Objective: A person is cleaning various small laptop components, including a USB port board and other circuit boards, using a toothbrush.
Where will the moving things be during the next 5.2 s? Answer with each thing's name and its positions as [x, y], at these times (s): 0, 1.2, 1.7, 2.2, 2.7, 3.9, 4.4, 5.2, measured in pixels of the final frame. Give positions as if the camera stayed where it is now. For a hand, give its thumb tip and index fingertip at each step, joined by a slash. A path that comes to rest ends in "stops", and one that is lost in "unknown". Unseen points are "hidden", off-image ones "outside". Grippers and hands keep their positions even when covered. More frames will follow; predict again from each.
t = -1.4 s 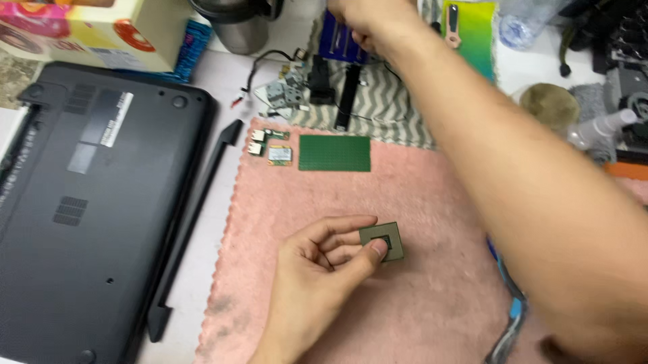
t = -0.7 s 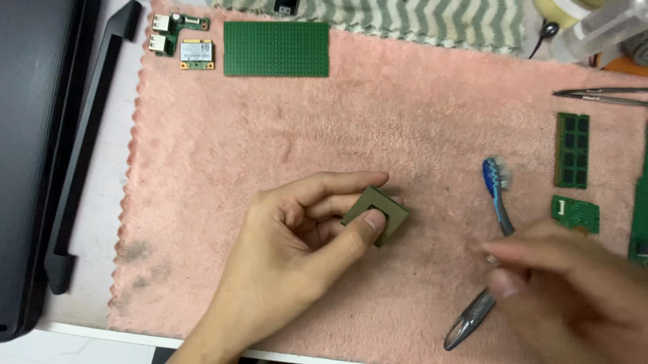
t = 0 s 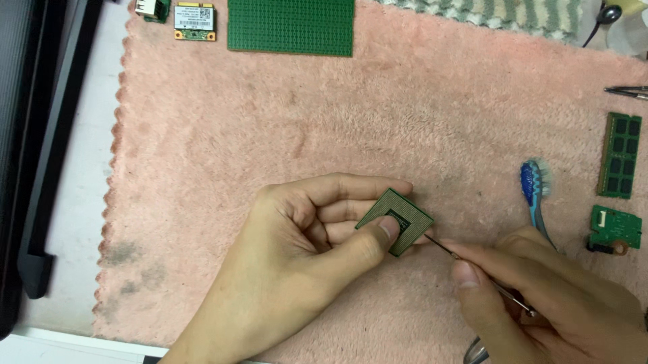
square green CPU chip: [395, 221] [400, 220] [400, 218] [401, 220] [402, 220] [399, 223] [406, 225] [408, 225]
thin metal precision screwdriver: [481, 275] [469, 265] [473, 269] [470, 270] [466, 267] [474, 270] [475, 271] [466, 264]
left hand: [402, 227]/[413, 193] [405, 233]/[417, 195] [406, 233]/[417, 196] [406, 235]/[417, 196] [406, 234]/[418, 196] [401, 231]/[413, 189] [408, 235]/[420, 195] [417, 251]/[427, 200]
right hand: [457, 267]/[434, 231] [457, 251]/[435, 223] [461, 261]/[435, 222] [458, 263]/[434, 223] [455, 259]/[431, 222] [451, 268]/[443, 231] [458, 268]/[445, 234] [452, 245]/[434, 225]

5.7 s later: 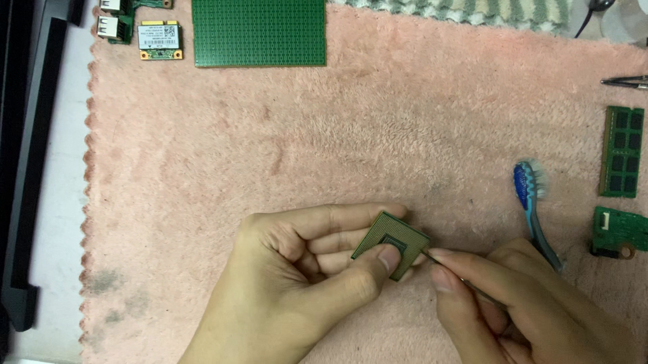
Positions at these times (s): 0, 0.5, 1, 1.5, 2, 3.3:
thin metal precision screwdriver: [468, 283] [469, 287] [459, 279] stops
left hand: [396, 262]/[408, 212] [401, 264]/[415, 224] [405, 267]/[415, 219] [404, 265]/[416, 216] [405, 264]/[416, 216] [410, 259]/[408, 230]
right hand: [444, 274]/[430, 243] [441, 281]/[431, 245] [450, 271]/[428, 237] [446, 258]/[427, 242] [449, 261]/[431, 248] [450, 279]/[458, 265]

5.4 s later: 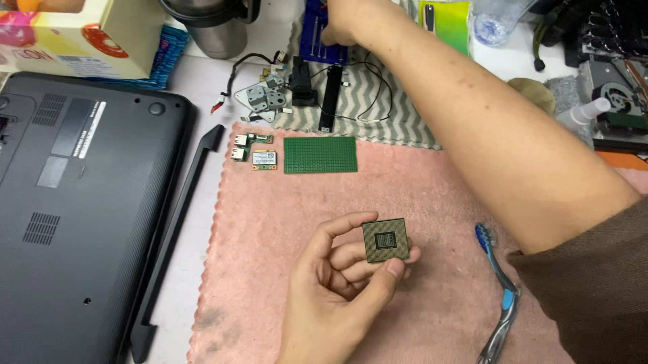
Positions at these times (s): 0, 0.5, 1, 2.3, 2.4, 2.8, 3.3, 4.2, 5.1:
square green CPU chip: [386, 241] [384, 242] [399, 261] [420, 274] [420, 274] [419, 273] [421, 274] [416, 270] [420, 275]
left hand: [399, 264]/[375, 220] [399, 268]/[377, 222] [412, 290]/[393, 241] [426, 303]/[414, 252] [426, 303]/[415, 252] [426, 303]/[415, 252] [428, 301]/[416, 254] [426, 300]/[412, 248] [428, 303]/[416, 252]
right hand: [323, 41]/[331, 11] [320, 24]/[333, 30] unknown

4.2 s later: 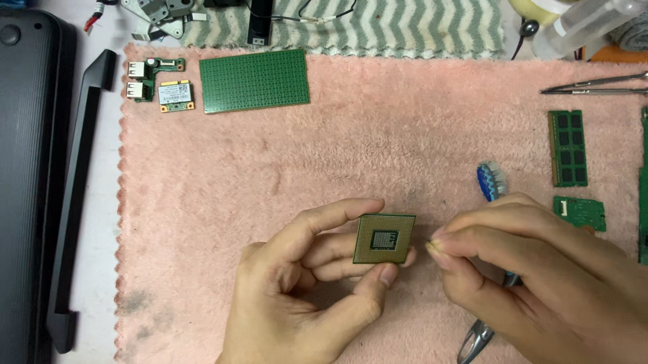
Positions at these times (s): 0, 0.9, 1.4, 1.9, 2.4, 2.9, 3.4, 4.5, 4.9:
square green CPU chip: [384, 239] [389, 245] [389, 245] [390, 244] [391, 246] stops
left hand: [395, 279]/[379, 207] [399, 281]/[385, 212] [400, 282]/[385, 212] [401, 283]/[385, 211] [402, 285]/[387, 214] [405, 284]/[390, 215] [404, 285]/[388, 213] [402, 284]/[389, 215] [402, 284]/[390, 218]
right hand: [444, 258]/[438, 242] [436, 262]/[430, 244] [442, 253]/[436, 246] [442, 253]/[436, 246] [432, 258]/[430, 249] [433, 268]/[423, 241] [439, 260]/[435, 246] stops

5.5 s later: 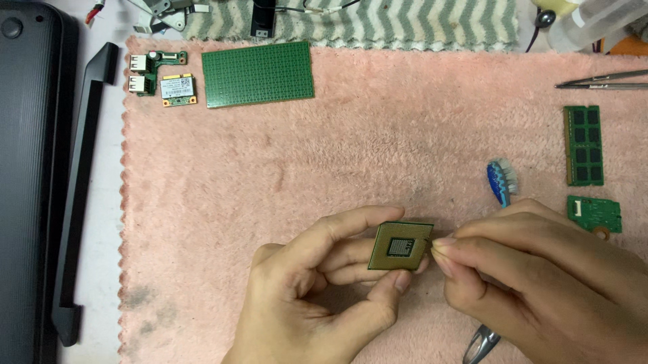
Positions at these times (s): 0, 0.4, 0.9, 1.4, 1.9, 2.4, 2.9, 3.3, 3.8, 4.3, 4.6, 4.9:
square green CPU chip: [400, 246] [400, 246] [400, 246] [399, 245] [400, 248] [400, 249] [401, 253] [403, 258] [405, 265] stops
small fine needle tool: [430, 242] [429, 240] [426, 239] [428, 240] [437, 249] [439, 251] [436, 249] [440, 253] [442, 258] [445, 257] stops
left hand: [408, 286]/[397, 214] [406, 283]/[397, 214] [407, 284]/[398, 215] [408, 288]/[395, 210] [410, 294]/[391, 208] [412, 295]/[394, 207] [411, 301]/[396, 209] [412, 308]/[400, 213] [414, 314]/[407, 221] [415, 313]/[408, 227] [416, 310]/[395, 226] [417, 310]/[395, 232]
right hand: [450, 267]/[441, 247] [449, 269]/[442, 247] [443, 265]/[436, 246] [449, 267]/[437, 245] [451, 275]/[443, 255] [453, 279]/[446, 259] [455, 282]/[444, 255] [459, 286]/[449, 261] [457, 293]/[449, 265] [457, 292]/[455, 267] [462, 299]/[459, 270] [461, 298]/[460, 277]

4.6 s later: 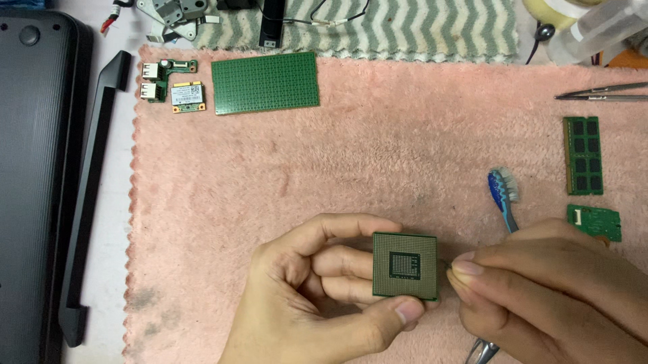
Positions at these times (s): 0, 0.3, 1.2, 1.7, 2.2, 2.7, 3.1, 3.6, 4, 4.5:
small fine needle tool: [448, 263] [448, 265] [438, 265] [441, 261] [444, 260] [471, 242] [438, 244] stops
left hand: [417, 314]/[396, 232] [417, 315]/[396, 237] [419, 311]/[406, 244] [418, 307]/[402, 243] [418, 309]/[402, 235] [413, 310]/[395, 222] [408, 305]/[392, 219] [416, 313]/[399, 223] [415, 312]/[399, 226] [420, 316]/[402, 235]
right hand: [463, 305]/[460, 276] [461, 304]/[460, 282] [458, 305]/[450, 275] [458, 292]/[450, 271] [464, 288]/[453, 267] [469, 255]/[474, 250] [447, 262]/[443, 222] [456, 294]/[436, 244] [454, 285]/[432, 244] [451, 267]/[447, 252]

